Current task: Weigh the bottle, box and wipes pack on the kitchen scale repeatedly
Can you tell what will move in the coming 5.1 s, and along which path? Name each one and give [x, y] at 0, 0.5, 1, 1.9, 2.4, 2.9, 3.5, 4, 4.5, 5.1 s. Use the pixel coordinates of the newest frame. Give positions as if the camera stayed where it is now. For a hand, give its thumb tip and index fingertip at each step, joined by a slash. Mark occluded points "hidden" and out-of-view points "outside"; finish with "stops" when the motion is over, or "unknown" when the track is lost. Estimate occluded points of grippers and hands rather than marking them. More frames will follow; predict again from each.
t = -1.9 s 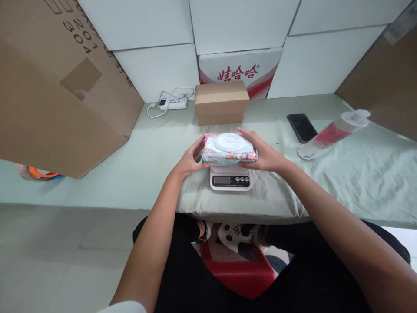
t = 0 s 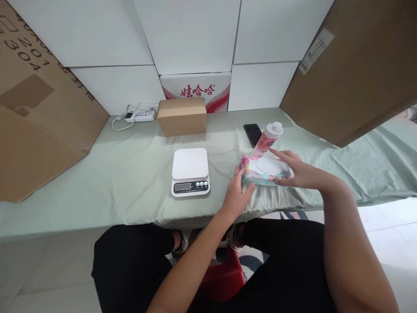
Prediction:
pink and white bottle: [267, 139] [263, 136] [197, 132] [192, 144] [188, 144] [185, 143] [263, 130] [261, 137] stops
left hand: [253, 184]/[248, 169] [259, 276]/[250, 264] [241, 289]/[236, 276] unknown
right hand: [273, 178]/[268, 150] [253, 140]/[261, 137] [183, 136]/[193, 124] [187, 165]/[189, 158] [181, 160]/[186, 150] [175, 147]/[184, 132] [257, 135]/[270, 117] [256, 142]/[270, 127] [238, 132]/[239, 137] [218, 121]/[217, 120]

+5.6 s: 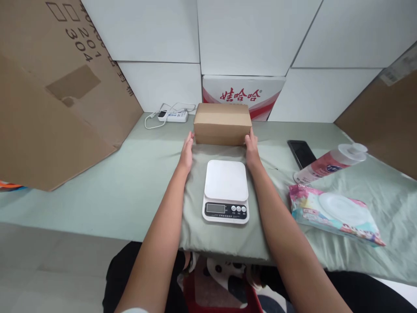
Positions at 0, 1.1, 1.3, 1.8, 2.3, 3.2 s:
small brown cardboard box: [222, 124] [237, 164] [236, 167] stops
left hand: [192, 138]/[193, 131] [190, 196]/[192, 183] [189, 194]/[190, 180] [191, 195]/[191, 179] [160, 183]/[162, 170] [176, 184]/[177, 173]
right hand: [246, 134]/[247, 125] [266, 194]/[285, 167] [262, 195]/[279, 169] [267, 193]/[279, 164] unknown

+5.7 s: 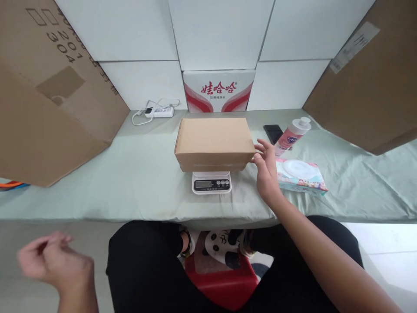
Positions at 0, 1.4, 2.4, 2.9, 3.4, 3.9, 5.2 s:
pink and white bottle: [289, 138] [289, 138] hidden [275, 127] [213, 137] [215, 141] hidden
small brown cardboard box: [214, 144] [205, 112] stops
right hand: [255, 153]/[256, 140] [224, 116]/[230, 108] unknown

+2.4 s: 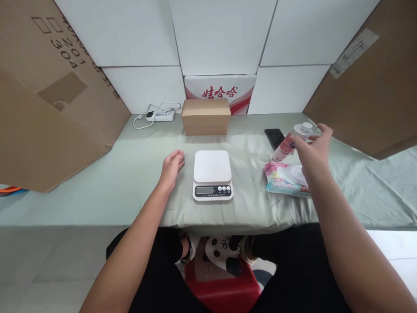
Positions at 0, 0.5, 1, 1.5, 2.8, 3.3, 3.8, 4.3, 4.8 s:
colorful wet wipes pack: [293, 178] [293, 178] [293, 178] [293, 178] [293, 178] [293, 178] [295, 179] [284, 183] [214, 156]
pink and white bottle: hidden [277, 132] [215, 142] [217, 146] hidden hidden [281, 140] stops
left hand: [183, 155]/[182, 150] [184, 154]/[184, 149] [186, 155]/[187, 149] [185, 156]/[185, 149] [182, 154]/[182, 148] [181, 154]/[181, 148] [181, 153]/[180, 148] [180, 151]/[180, 145] [172, 150]/[173, 144]

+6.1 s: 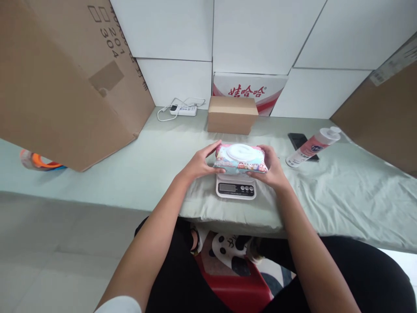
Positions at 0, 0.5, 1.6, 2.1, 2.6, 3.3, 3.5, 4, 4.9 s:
colorful wet wipes pack: [240, 158] [320, 191] [337, 190] stops
small brown cardboard box: [232, 115] [232, 115] [232, 115] [221, 114] [219, 116] [252, 144] [246, 147] stops
left hand: [227, 173]/[222, 140] [301, 207]/[306, 161] [214, 131]/[210, 124] [221, 134]/[216, 120] [199, 111]/[197, 108] [219, 172]/[209, 153] [213, 171]/[204, 154] [189, 162]/[187, 149] [204, 167]/[204, 154]
right hand: [246, 174]/[257, 146] [320, 209]/[341, 175] [259, 130]/[264, 120] [237, 131]/[249, 111] [232, 121]/[242, 107] [268, 167]/[295, 144] [263, 170]/[284, 148] [273, 170]/[283, 147] [275, 169]/[280, 145]

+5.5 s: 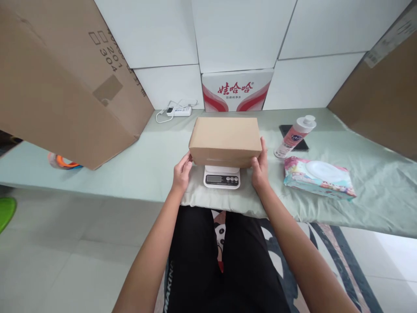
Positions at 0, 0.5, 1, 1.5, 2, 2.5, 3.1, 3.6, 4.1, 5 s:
colorful wet wipes pack: [318, 177] [318, 177] [318, 177] [318, 177] [318, 177] [318, 177] [318, 177] [318, 177] [317, 177] [220, 150]
small brown cardboard box: [225, 142] [225, 142] [226, 140] [226, 140] [232, 135] [224, 114] stops
left hand: [191, 160]/[194, 150] [192, 161]/[193, 150] [192, 161]/[193, 149] [194, 162]/[194, 149] [196, 153]/[196, 140] [204, 129]/[206, 119] [206, 131]/[202, 120] [200, 131]/[196, 122] unknown
right hand: [253, 158]/[260, 136] [252, 157]/[259, 136] [250, 158]/[260, 137] [250, 158]/[262, 137] [262, 150]/[269, 132] [249, 111]/[249, 104] [240, 117]/[244, 110] [278, 163]/[276, 151] [305, 183]/[299, 158] [215, 161]/[207, 137]

